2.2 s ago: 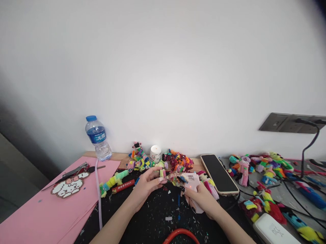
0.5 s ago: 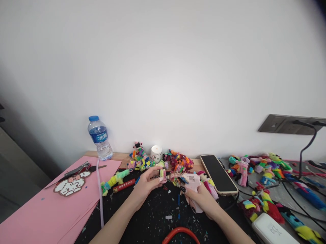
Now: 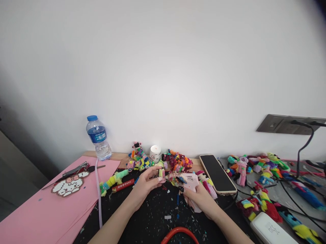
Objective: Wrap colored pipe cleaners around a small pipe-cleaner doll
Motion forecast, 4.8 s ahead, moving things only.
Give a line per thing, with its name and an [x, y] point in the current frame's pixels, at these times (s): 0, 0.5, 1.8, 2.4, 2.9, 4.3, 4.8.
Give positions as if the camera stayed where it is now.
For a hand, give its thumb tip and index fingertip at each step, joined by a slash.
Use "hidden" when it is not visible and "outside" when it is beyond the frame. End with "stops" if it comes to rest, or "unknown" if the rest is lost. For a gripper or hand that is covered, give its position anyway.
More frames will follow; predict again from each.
pink hot glue gun: [189, 183] [190, 182] [189, 183] [187, 185] [175, 194] [181, 201] [181, 201]
left hand: [163, 177]/[163, 168] [162, 177]/[162, 167] [163, 177]/[162, 168] [154, 172]/[156, 164] [154, 173]/[156, 164] [161, 179]/[163, 171] [156, 174]/[157, 169]
right hand: [181, 189]/[185, 191] [181, 188]/[184, 191] [181, 188]/[183, 192] [185, 189]/[183, 191] [189, 205]/[176, 185] [93, 214]/[90, 220] [85, 221]/[78, 226]

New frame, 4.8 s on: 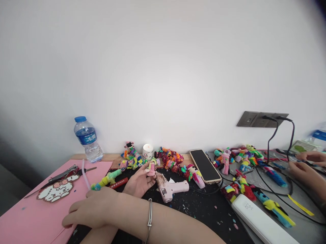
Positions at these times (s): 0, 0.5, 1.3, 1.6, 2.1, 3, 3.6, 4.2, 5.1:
small pink and yellow pipe-cleaner doll: [151, 169] [145, 166] [148, 170] [150, 171] [149, 171] [152, 172] [148, 167] [158, 179] [159, 174]
long lavender pipe cleaner: [88, 186] [88, 185] [133, 155] [166, 167] [161, 186] [163, 190] [176, 179] [193, 201] [191, 197]
left hand: [149, 170]/[149, 165] [141, 168]/[140, 169] [149, 165]/[153, 161] [147, 173]/[150, 165] [146, 172]/[149, 164] [149, 173]/[153, 165] [146, 169]/[148, 163] [155, 181]/[161, 171] [158, 175]/[159, 166]
right hand: [78, 221]/[70, 228] [87, 214]/[92, 193] [140, 166]/[135, 162] [177, 176]/[173, 175] [186, 190]/[174, 177] [181, 189]/[171, 176] [182, 187]/[177, 177] [178, 189]/[174, 186] [179, 185]/[175, 190]

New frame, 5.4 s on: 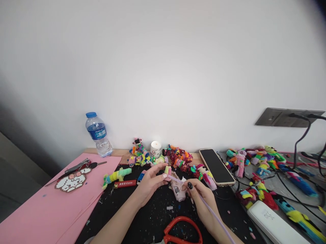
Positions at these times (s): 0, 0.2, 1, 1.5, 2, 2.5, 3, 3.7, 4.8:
small pink and yellow pipe-cleaner doll: [168, 173] [169, 174] [174, 181] [174, 181] [175, 182] [176, 185] [175, 187] [173, 183] [175, 186]
long lavender pipe cleaner: [205, 203] [205, 203] [205, 207] [206, 208] [208, 212] [229, 219] [238, 221] [236, 220] [226, 220]
left hand: [167, 174]/[168, 165] [168, 176]/[169, 166] [173, 185]/[175, 174] [173, 185]/[175, 173] [174, 186]/[175, 176] [174, 189]/[177, 178] [174, 192]/[177, 182] [172, 186]/[175, 175] [175, 191]/[178, 180]
right hand: [189, 184]/[184, 190] [187, 185]/[184, 187] [186, 188]/[188, 201] [185, 189]/[188, 202] [184, 191]/[185, 204] [183, 193]/[188, 207] [182, 195]/[186, 209] [184, 189]/[188, 204] [185, 193]/[189, 205]

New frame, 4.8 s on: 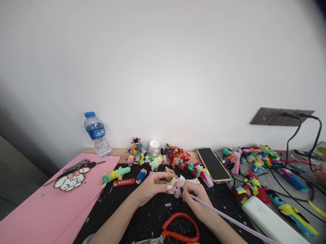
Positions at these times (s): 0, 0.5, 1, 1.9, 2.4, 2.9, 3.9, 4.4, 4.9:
small pink and yellow pipe-cleaner doll: [173, 184] [173, 183] [173, 183] [172, 181] [165, 182] [164, 184] [166, 180] stops
long lavender pipe cleaner: [222, 213] [217, 213] [218, 213] [209, 210] [190, 215] [186, 215] [187, 210] stops
left hand: [173, 188]/[176, 177] [173, 188]/[176, 177] [173, 188]/[176, 176] [170, 185]/[173, 173] [162, 185]/[167, 174] [160, 186]/[166, 175] [162, 182]/[168, 172] stops
right hand: [182, 190]/[186, 202] [181, 187]/[185, 200] [181, 187]/[185, 200] [180, 187]/[180, 198] [175, 190]/[171, 194] [172, 194]/[169, 199] [170, 190]/[167, 195] [171, 189]/[166, 193] unknown

